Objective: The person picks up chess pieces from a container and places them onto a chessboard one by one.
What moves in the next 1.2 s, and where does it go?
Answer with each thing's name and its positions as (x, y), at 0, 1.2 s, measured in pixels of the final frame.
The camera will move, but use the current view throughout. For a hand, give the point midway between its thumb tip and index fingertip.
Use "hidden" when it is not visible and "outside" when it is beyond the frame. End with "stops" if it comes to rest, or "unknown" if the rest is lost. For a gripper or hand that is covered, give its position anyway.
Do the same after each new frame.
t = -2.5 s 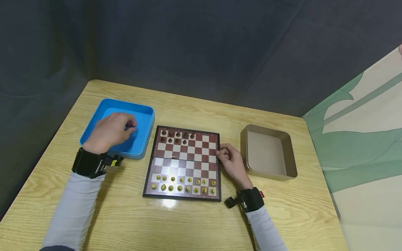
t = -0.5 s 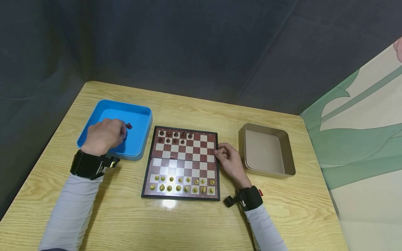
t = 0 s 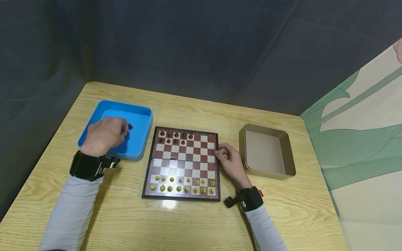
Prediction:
dark brown chess pawn: (126, 133) (167, 123)
left hand: (129, 133) (170, 123)

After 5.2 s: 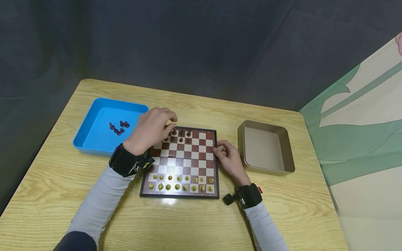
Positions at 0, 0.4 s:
left hand: (181, 125) (172, 122)

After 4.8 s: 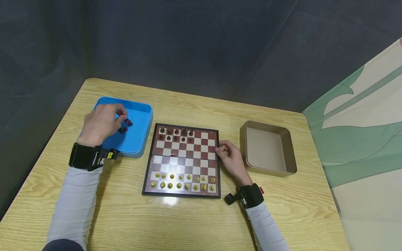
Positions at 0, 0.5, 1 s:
dark brown chess bishop: (127, 121) (132, 119) (144, 119)
left hand: (130, 116) (137, 115) (148, 114)

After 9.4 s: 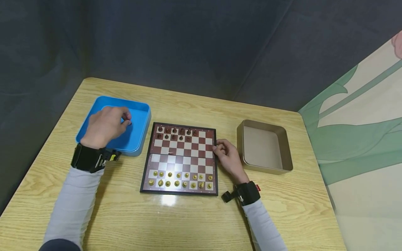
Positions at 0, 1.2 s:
dark brown chess pawn: (129, 123) (166, 121)
left hand: (135, 121) (171, 120)

